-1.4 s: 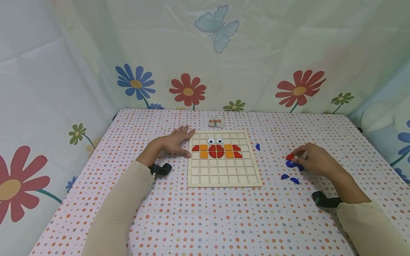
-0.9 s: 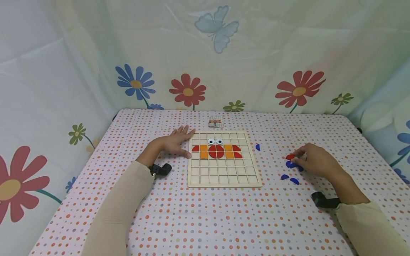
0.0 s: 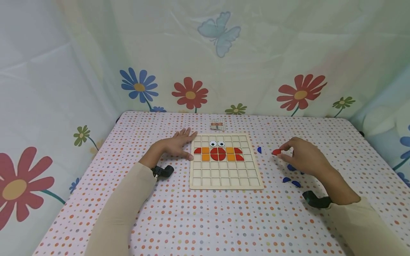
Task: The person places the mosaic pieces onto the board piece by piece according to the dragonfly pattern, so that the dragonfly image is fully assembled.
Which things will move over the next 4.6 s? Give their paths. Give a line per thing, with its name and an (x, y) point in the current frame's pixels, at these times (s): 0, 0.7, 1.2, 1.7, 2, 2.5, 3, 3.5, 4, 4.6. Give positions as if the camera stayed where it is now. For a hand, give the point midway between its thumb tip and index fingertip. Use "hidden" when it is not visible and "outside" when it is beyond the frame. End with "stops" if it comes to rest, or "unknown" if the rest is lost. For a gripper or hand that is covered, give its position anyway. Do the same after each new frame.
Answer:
red quarter-circle mosaic piece: (276, 152) (228, 152) (199, 155) (197, 157) stops
right hand: (290, 154) (240, 155) (212, 156) (210, 158) stops

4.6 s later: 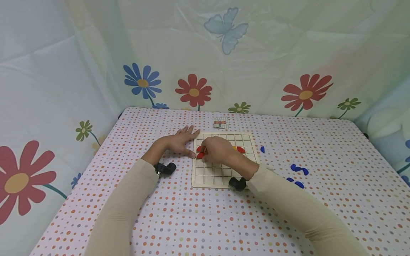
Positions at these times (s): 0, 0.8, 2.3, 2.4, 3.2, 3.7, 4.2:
right hand: (211, 157) (215, 157) (272, 149) (272, 149) stops

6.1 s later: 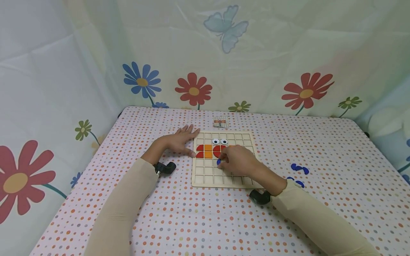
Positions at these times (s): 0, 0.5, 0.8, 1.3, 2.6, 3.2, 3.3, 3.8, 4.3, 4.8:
blue semicircle mosaic piece: (290, 178) (290, 178) (290, 178) (290, 178) (290, 178) (284, 175) (282, 174) (276, 171) stops
right hand: (228, 165) (228, 164) (227, 164) (227, 165) (299, 172) (298, 180) (296, 179) (289, 178) (284, 172) (283, 172)

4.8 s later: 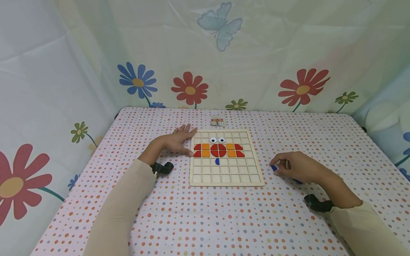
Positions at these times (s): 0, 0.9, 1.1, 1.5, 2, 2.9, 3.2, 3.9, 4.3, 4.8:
blue semicircle mosaic piece: (274, 168) (273, 168) (267, 163) (246, 162) (226, 160) (221, 161) stops
right hand: (281, 169) (281, 170) (274, 167) (254, 165) (234, 163) (229, 161) (230, 159) (278, 161) (296, 157) (301, 161)

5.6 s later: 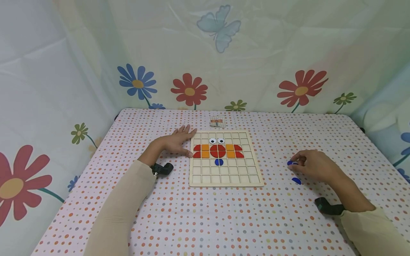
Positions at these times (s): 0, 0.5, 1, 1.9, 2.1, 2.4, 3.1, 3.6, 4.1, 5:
blue semicircle mosaic piece: (290, 163) (290, 162) (281, 160) (234, 164) (225, 166) (217, 169) stops
right hand: (300, 165) (300, 164) (292, 163) (245, 167) (235, 169) (227, 171) (226, 172) (223, 173) (224, 178) (260, 174)

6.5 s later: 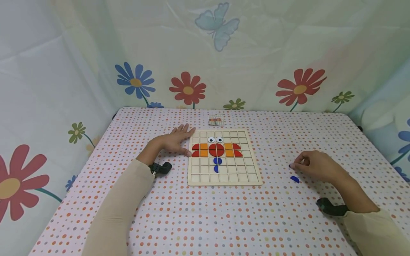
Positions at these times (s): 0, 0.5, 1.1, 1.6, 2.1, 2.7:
blue semicircle mosaic piece: (291, 166) (285, 169) (285, 168) (284, 168) (284, 167) (266, 164)
right hand: (303, 166) (297, 169) (293, 169) (291, 170) (291, 170) (273, 166)

